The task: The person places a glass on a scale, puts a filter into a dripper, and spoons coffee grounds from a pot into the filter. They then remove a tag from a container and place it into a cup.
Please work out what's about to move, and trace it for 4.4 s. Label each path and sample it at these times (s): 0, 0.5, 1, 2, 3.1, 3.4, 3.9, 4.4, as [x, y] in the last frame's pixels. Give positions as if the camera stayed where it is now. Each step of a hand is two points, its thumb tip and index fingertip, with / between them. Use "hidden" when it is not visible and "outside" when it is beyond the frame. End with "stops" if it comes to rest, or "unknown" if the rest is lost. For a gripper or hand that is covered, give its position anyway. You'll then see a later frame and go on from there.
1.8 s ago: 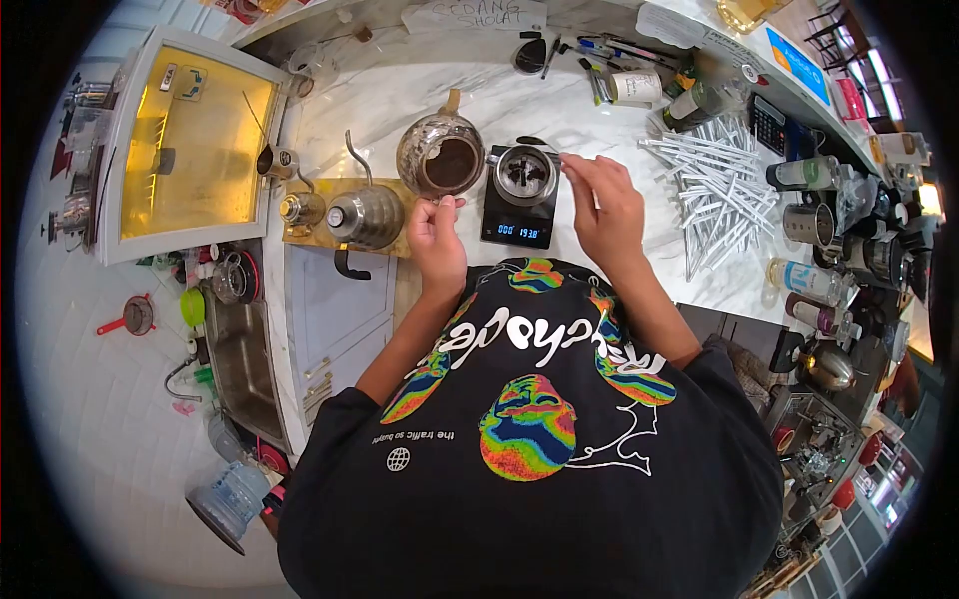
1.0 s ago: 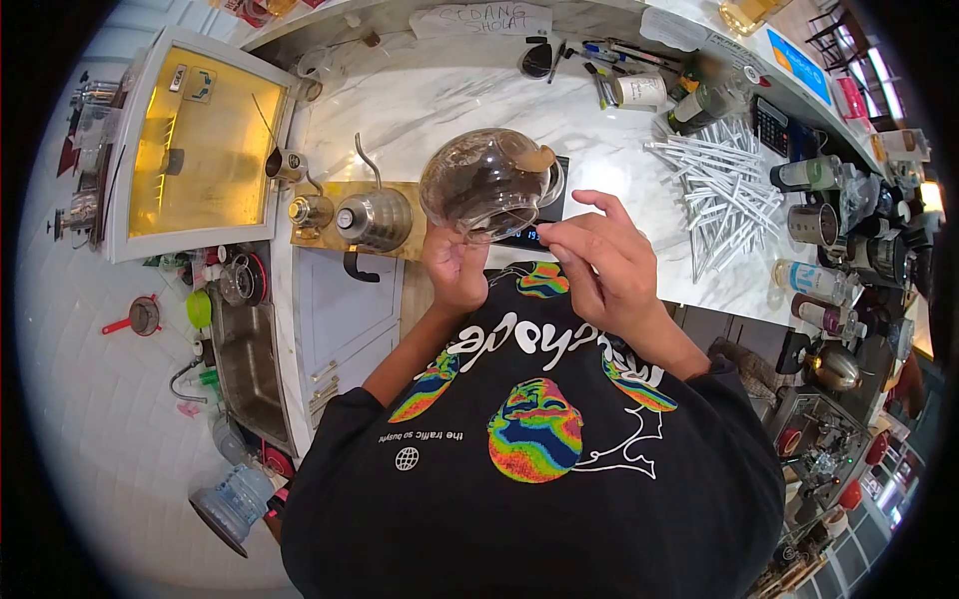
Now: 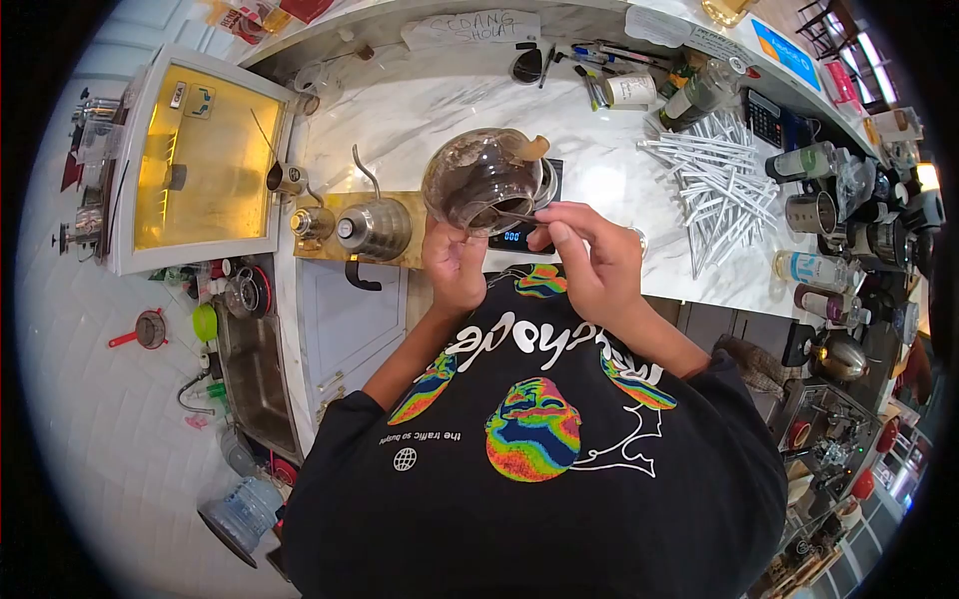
glass teapot with coffee grounds: [482, 180] [475, 160] [450, 143] [495, 139] [496, 144] [494, 146] [498, 139] [463, 132]
metal spoon: [523, 217] [543, 184] [564, 162] [537, 174] [521, 173] [522, 177] [546, 162] [576, 160]
left hand: [480, 231]/[471, 235] [474, 207]/[473, 221] [452, 186]/[458, 200] [488, 184]/[484, 196] [484, 190]/[488, 178] [481, 191]/[488, 176] [486, 182]/[486, 193] [469, 176]/[463, 196]
right hand: [551, 227]/[539, 212] [587, 182]/[568, 173] [586, 179]/[580, 168] [554, 197]/[548, 175] [547, 202]/[538, 181] [545, 205]/[538, 182] [579, 163]/[561, 155] [608, 167]/[594, 157]

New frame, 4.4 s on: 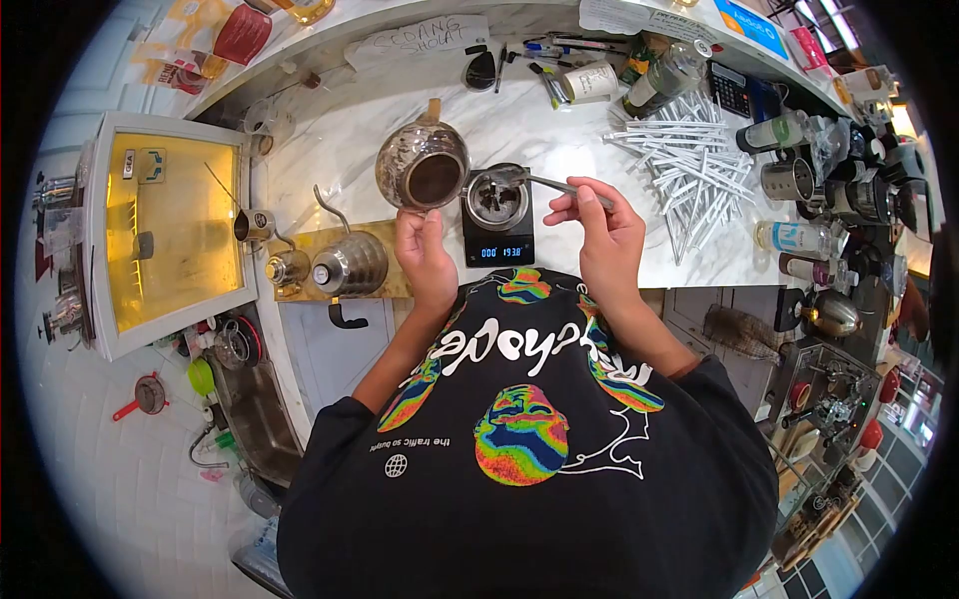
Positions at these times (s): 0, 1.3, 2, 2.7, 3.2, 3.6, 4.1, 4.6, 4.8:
glass teapot with coffee grounds: [423, 165] [449, 196] [461, 190] [435, 172] [419, 175] [424, 175] [454, 189] [461, 192] [462, 192]
metal spoon: [545, 183] [498, 240] [513, 236] [533, 196] [535, 186] [546, 185] [517, 233] stops
left hand: [436, 210]/[434, 231] [453, 248]/[450, 233] [457, 242]/[456, 241] [444, 222]/[442, 242] [426, 218]/[433, 239] [430, 219]/[436, 238] [451, 238]/[454, 242] [456, 241]/[455, 246] [458, 242]/[456, 246]
right hand: [579, 187]/[563, 176] [528, 261]/[516, 250] [535, 243]/[522, 229] [575, 196]/[555, 187] [554, 197]/[546, 183] [563, 203]/[556, 186] [551, 238]/[537, 225] [547, 248]/[535, 235] [545, 249]/[535, 237]

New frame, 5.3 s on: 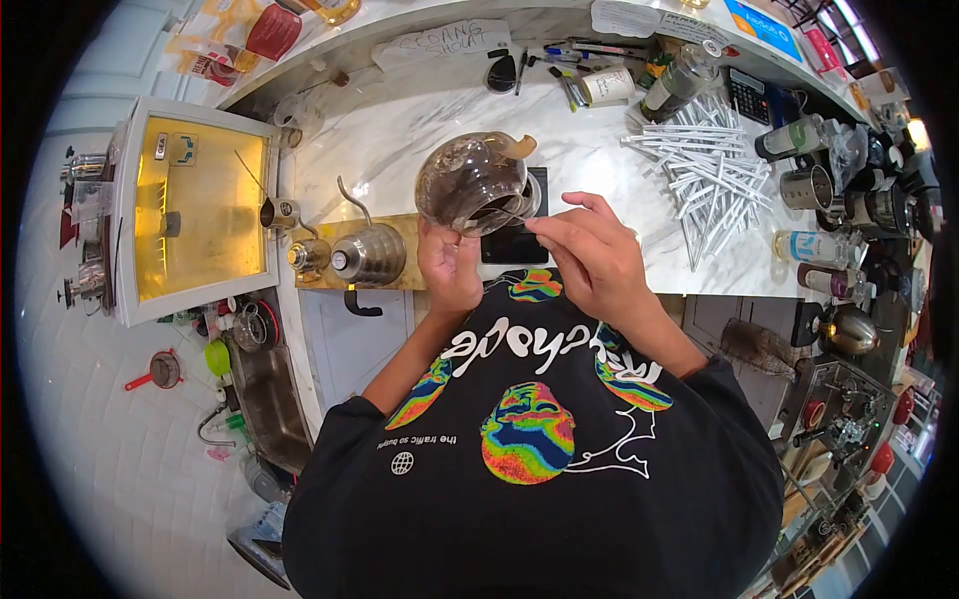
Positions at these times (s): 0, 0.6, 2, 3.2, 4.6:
glass teapot with coffee grounds: [472, 183] [478, 178] [459, 143] [487, 138] [468, 129]
metal spoon: [514, 216] [519, 211] [531, 167] [513, 160] [551, 158]
left hand: [467, 228]/[461, 235] [472, 225]/[464, 233] [458, 192]/[454, 206] [478, 185]/[466, 192] [466, 176]/[455, 192]
right hand: [546, 234]/[532, 221] [551, 219]/[537, 207] [564, 186]/[554, 170] [541, 197]/[528, 170] [591, 164]/[574, 155]

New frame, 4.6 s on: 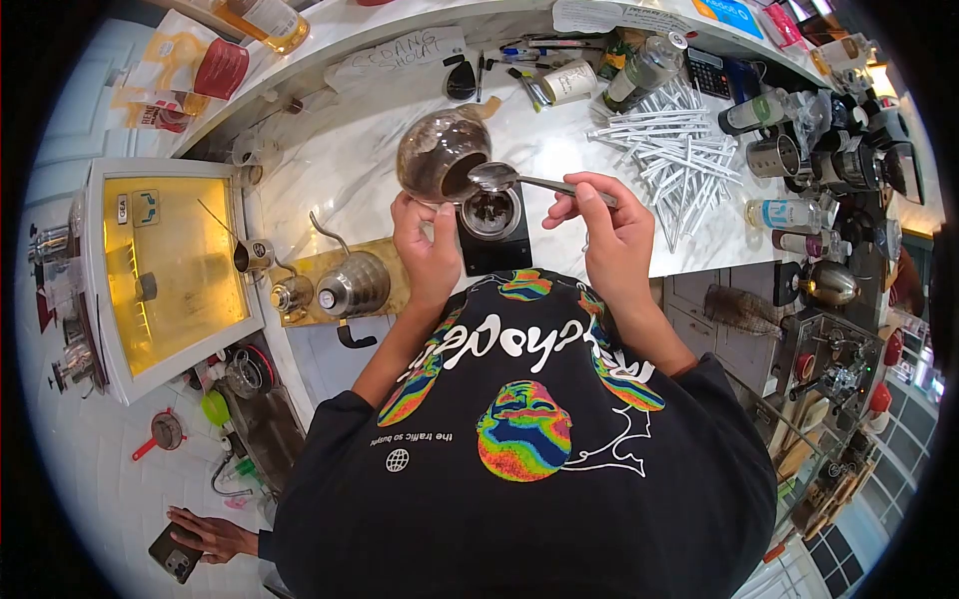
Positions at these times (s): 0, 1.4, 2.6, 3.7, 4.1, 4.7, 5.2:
glass teapot with coffee grounds: [444, 154] [459, 179] [405, 161] [490, 174] [556, 209] [614, 225] [618, 217]
metal spoon: [539, 183] [505, 220] [523, 203] [647, 201] stops
round metal lid: hidden hidden hidden [600, 245] [601, 251] [664, 267] [666, 266]
left hand: [449, 203]/[440, 221] [455, 227]/[447, 227] [411, 202]/[412, 227] [469, 216]/[460, 241] [527, 247]/[507, 269] [594, 238]/[583, 251] [604, 226]/[594, 238]
right hand: [579, 185]/[560, 176] [530, 238]/[518, 227] [547, 219]/[540, 205] [602, 218]/[609, 194] [593, 272]/[600, 242] [666, 275]/[668, 259] [672, 274]/[671, 258]

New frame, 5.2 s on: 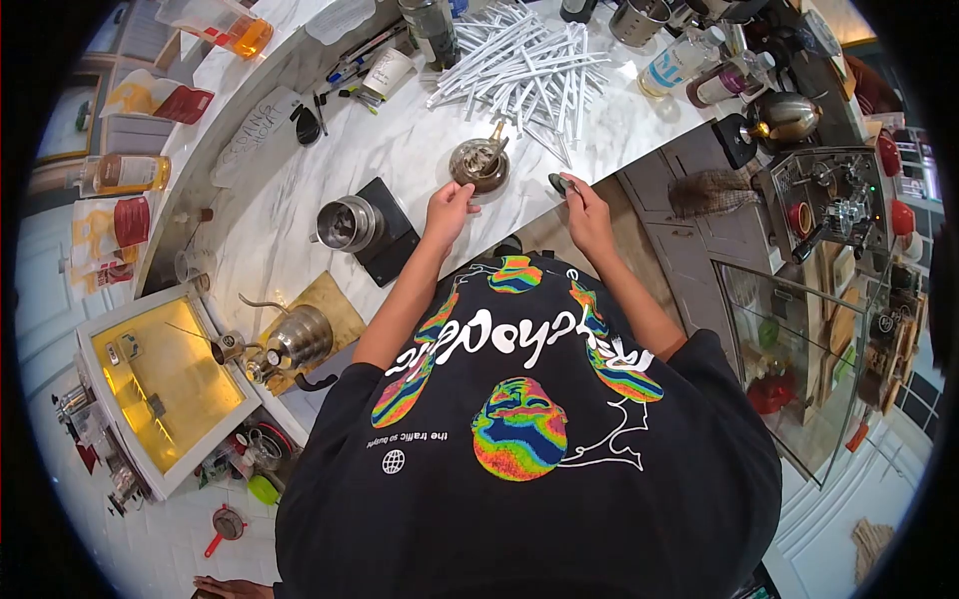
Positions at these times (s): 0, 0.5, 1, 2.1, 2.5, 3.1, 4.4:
round metal lid: [559, 184] [545, 180] [496, 187] [401, 178] stops
white paper cup: [387, 72] [387, 72] [387, 72] [387, 72] [387, 72] [382, 60] [367, 122]
left hand: [471, 180]/[467, 196] [472, 166]/[460, 172] [423, 246]/[420, 243] [326, 284]/[328, 282] [277, 242]/[284, 241] [283, 218]/[290, 220] [302, 212]/[309, 215]
right hand: [569, 188]/[563, 174] [554, 175]/[548, 169] [504, 189]/[503, 173] [416, 165]/[417, 152] [390, 115]/[406, 107] [364, 74]/[408, 66] [363, 96]/[367, 78]

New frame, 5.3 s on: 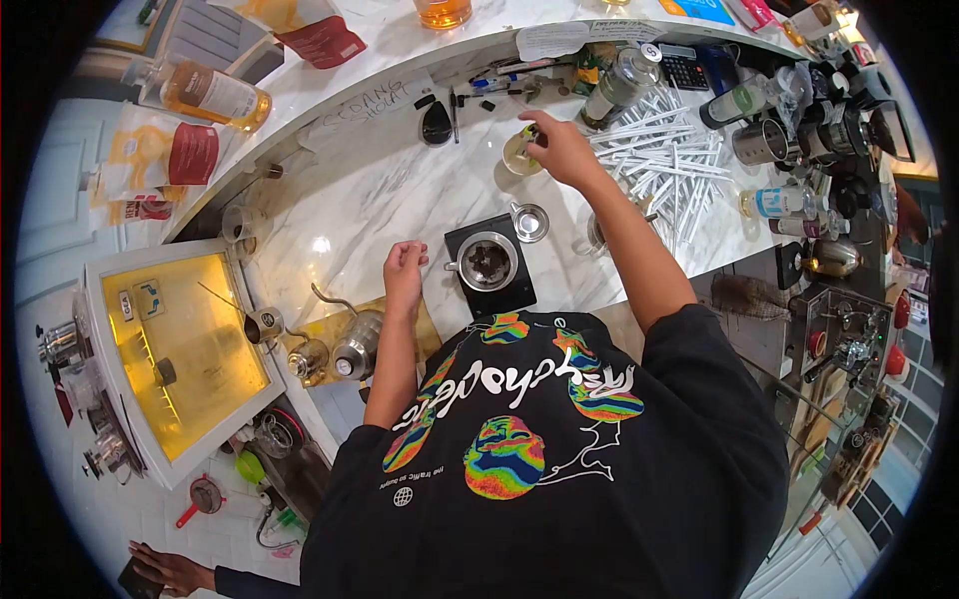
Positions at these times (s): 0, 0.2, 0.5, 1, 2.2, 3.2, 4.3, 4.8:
green sachet: [529, 138] [515, 150] [512, 161] [522, 154] [522, 154] [522, 154] hidden hidden
black teardrop-shaped container: [435, 124] [435, 124] [435, 124] [435, 124] [424, 186] [410, 189] [461, 209] [474, 201]
left hand: [416, 237]/[420, 240] [413, 242]/[417, 243] [413, 226]/[417, 227] [425, 182]/[416, 182] [434, 197]/[413, 180] [419, 212]/[392, 192] [457, 240]/[434, 219] [470, 230]/[447, 216]
right hand: [528, 143]/[523, 117] [521, 148]/[513, 132] [520, 146]/[512, 135] [549, 162]/[552, 149] [509, 80]/[512, 70] [485, 109]/[492, 103] [497, 170]/[499, 175] [519, 162]/[518, 172]

